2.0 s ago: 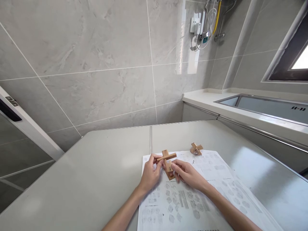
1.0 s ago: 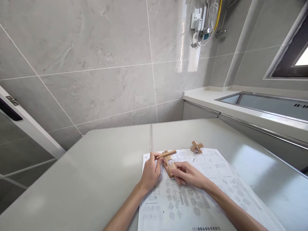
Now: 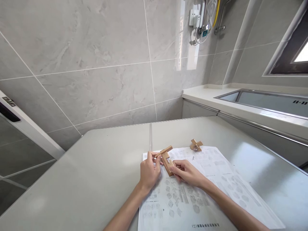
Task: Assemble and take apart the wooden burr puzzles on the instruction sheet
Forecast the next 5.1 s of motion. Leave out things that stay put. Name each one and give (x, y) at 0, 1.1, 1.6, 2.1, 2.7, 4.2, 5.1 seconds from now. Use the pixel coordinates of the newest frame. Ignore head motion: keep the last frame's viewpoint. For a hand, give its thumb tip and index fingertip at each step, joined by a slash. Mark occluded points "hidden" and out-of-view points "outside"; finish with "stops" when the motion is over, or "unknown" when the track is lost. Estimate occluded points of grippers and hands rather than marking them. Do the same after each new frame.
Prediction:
flat wooden piece with closed slot: (164, 151) (163, 151) (151, 144) (154, 155) (158, 161) (163, 170) hidden
flat notched wooden piece: (167, 167) (167, 166) (161, 174) (168, 167) (168, 167) (168, 168) (153, 159)
flat notched wooden piece: (167, 160) (168, 160) (168, 166) (173, 156) (171, 159) (169, 160) (156, 155)
left hand: (161, 156)/(160, 157) (160, 155)/(159, 156) (151, 149)/(150, 152) (154, 155)/(152, 151) (159, 166)/(160, 158) (173, 183)/(172, 156) (162, 161)/(154, 147)
right hand: (168, 165)/(178, 176) (168, 165)/(179, 176) (165, 183)/(179, 188) (174, 160)/(184, 168) (175, 166)/(184, 172) (173, 166)/(175, 172) (174, 167)/(174, 170)

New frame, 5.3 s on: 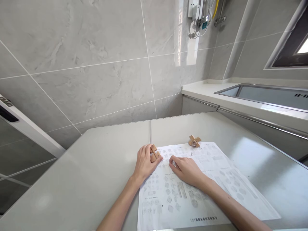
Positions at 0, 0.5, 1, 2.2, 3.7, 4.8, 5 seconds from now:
cross-shaped wooden burr puzzle: (194, 141) (194, 141) (194, 141) (194, 141) (183, 141) (166, 157) (168, 162)
left hand: (161, 157)/(154, 145) (163, 168)/(166, 172) (164, 170)/(166, 175) (164, 171)/(166, 175) (164, 166)/(166, 172) (170, 164)/(168, 152) (171, 171)/(171, 157)
right hand: (172, 163)/(173, 166) (173, 164)/(173, 167) (173, 163)/(173, 167) (174, 164)/(173, 167) (185, 140)/(186, 145) (170, 160)/(168, 169) (170, 170)/(169, 178)

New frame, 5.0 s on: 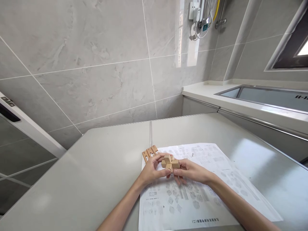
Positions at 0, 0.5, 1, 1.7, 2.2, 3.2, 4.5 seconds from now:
cross-shaped wooden burr puzzle: (170, 163) (170, 162) (170, 160) (169, 156) stops
left hand: (172, 171)/(173, 157) (173, 174)/(171, 155) (176, 171)/(170, 152) (174, 165)/(167, 151) (170, 161)/(165, 149) (171, 162)/(165, 148) (168, 161)/(165, 150)
right hand: (171, 171)/(171, 179) (171, 169)/(175, 175) (174, 165)/(169, 164) (171, 164)/(168, 156) (173, 155)/(171, 158) (172, 159)/(169, 155) (174, 157)/(178, 159)

